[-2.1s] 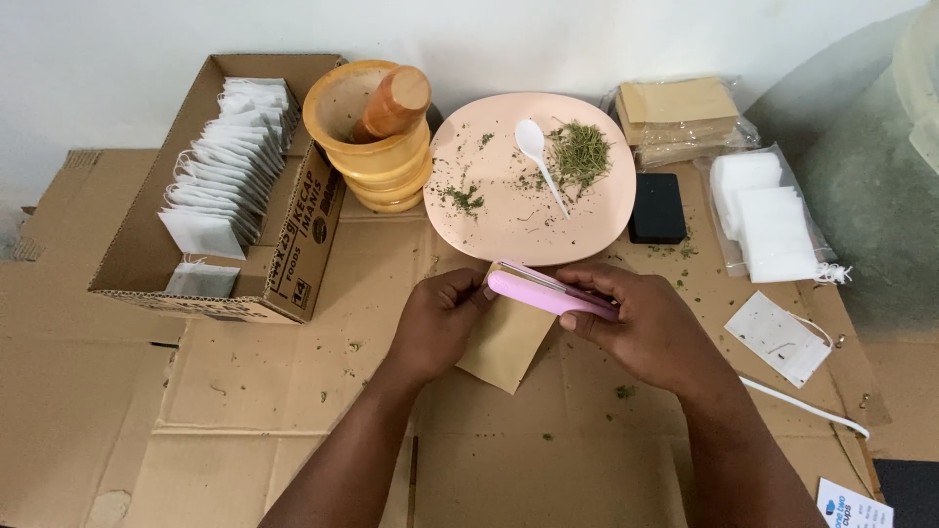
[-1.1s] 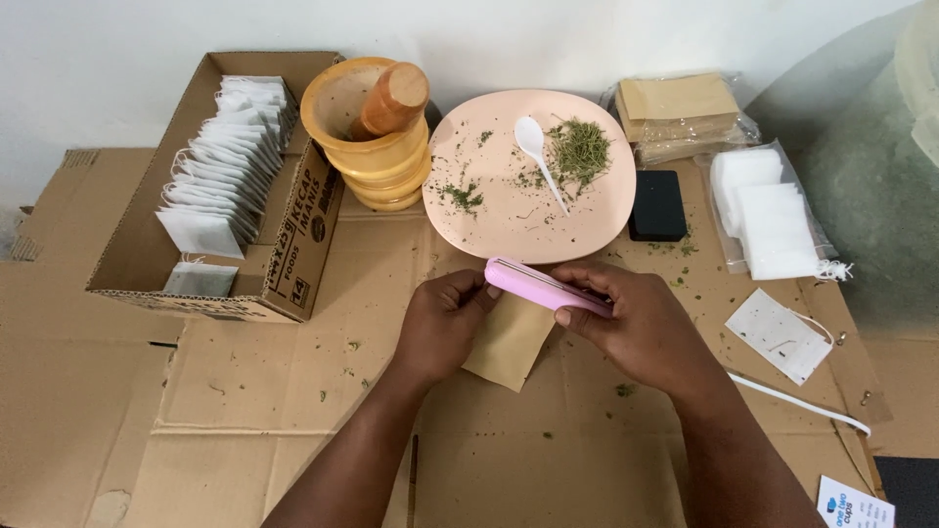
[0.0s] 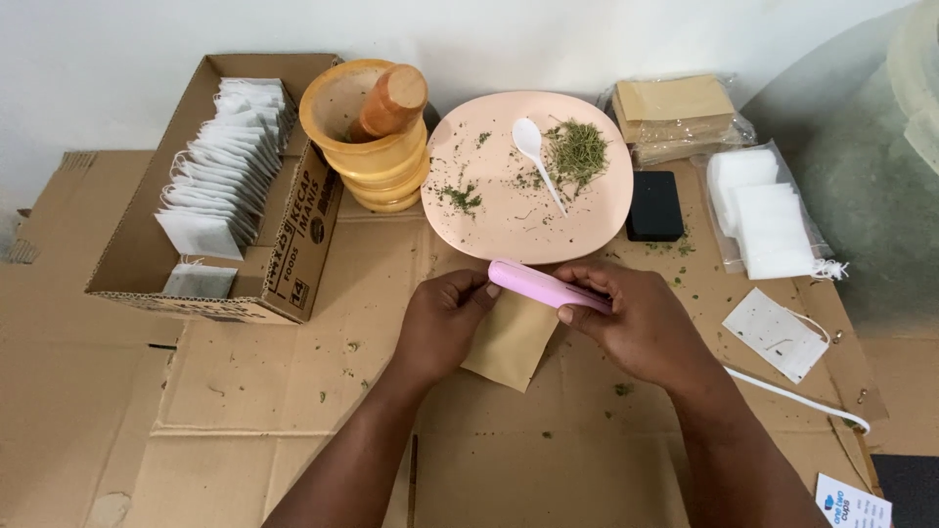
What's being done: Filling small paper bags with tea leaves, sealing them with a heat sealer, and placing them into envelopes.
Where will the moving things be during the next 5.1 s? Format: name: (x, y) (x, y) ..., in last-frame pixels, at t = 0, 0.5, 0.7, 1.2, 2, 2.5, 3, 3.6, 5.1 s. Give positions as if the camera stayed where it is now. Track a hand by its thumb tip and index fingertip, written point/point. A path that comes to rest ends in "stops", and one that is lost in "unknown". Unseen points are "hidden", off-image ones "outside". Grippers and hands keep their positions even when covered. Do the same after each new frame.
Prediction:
left hand: (495, 280)/(505, 288) (505, 280)/(505, 267) stops

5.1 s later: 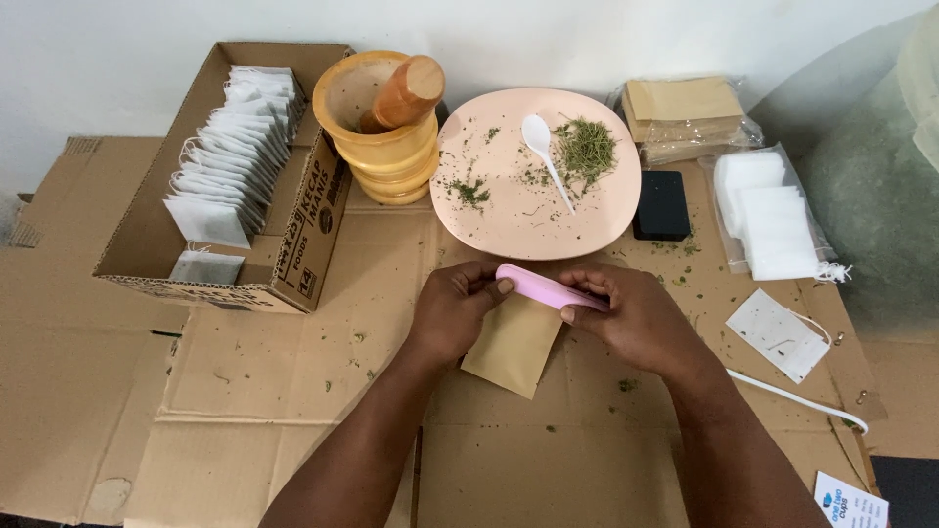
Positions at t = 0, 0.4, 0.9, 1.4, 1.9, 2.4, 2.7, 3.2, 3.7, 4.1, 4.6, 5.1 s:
right hand: (568, 312)/(562, 285) (568, 312)/(562, 285) (565, 311)/(561, 285) (567, 312)/(561, 285) (565, 311)/(561, 284) (567, 313)/(562, 286) (566, 312)/(562, 284) (568, 312)/(562, 288) (567, 313)/(561, 285) (567, 312)/(563, 284) (568, 313)/(562, 286) (566, 301)/(562, 263)

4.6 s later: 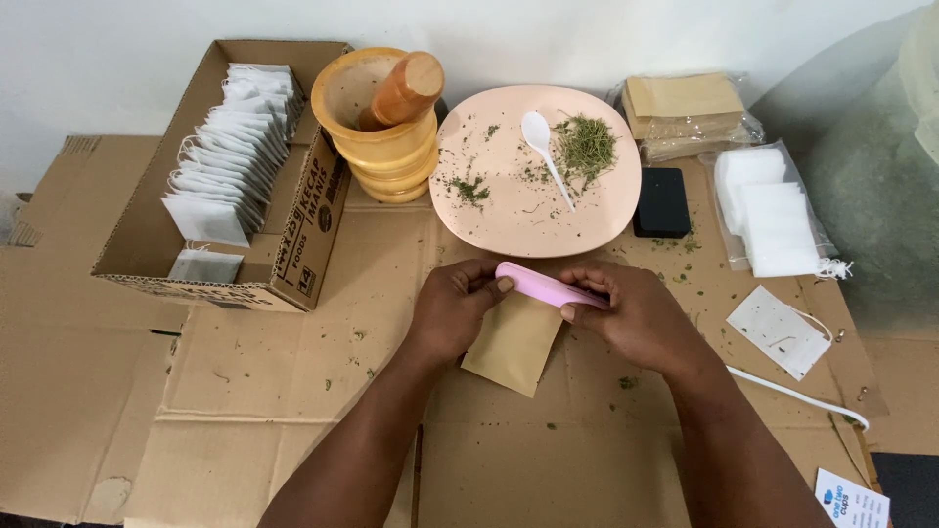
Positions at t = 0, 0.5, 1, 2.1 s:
pink heat sealer: (552, 289) (561, 279) (704, 215) (701, 242)
brown kraft paper envelope: (515, 334) (516, 324) (516, 317) (500, 303)
left hand: (512, 274)/(514, 263) (520, 276)/(512, 253) (501, 269)/(506, 259) (472, 250)/(479, 248)
right hand: (568, 311)/(562, 284) (567, 298)/(562, 261) (687, 235)/(709, 214) (549, 295)/(542, 285)

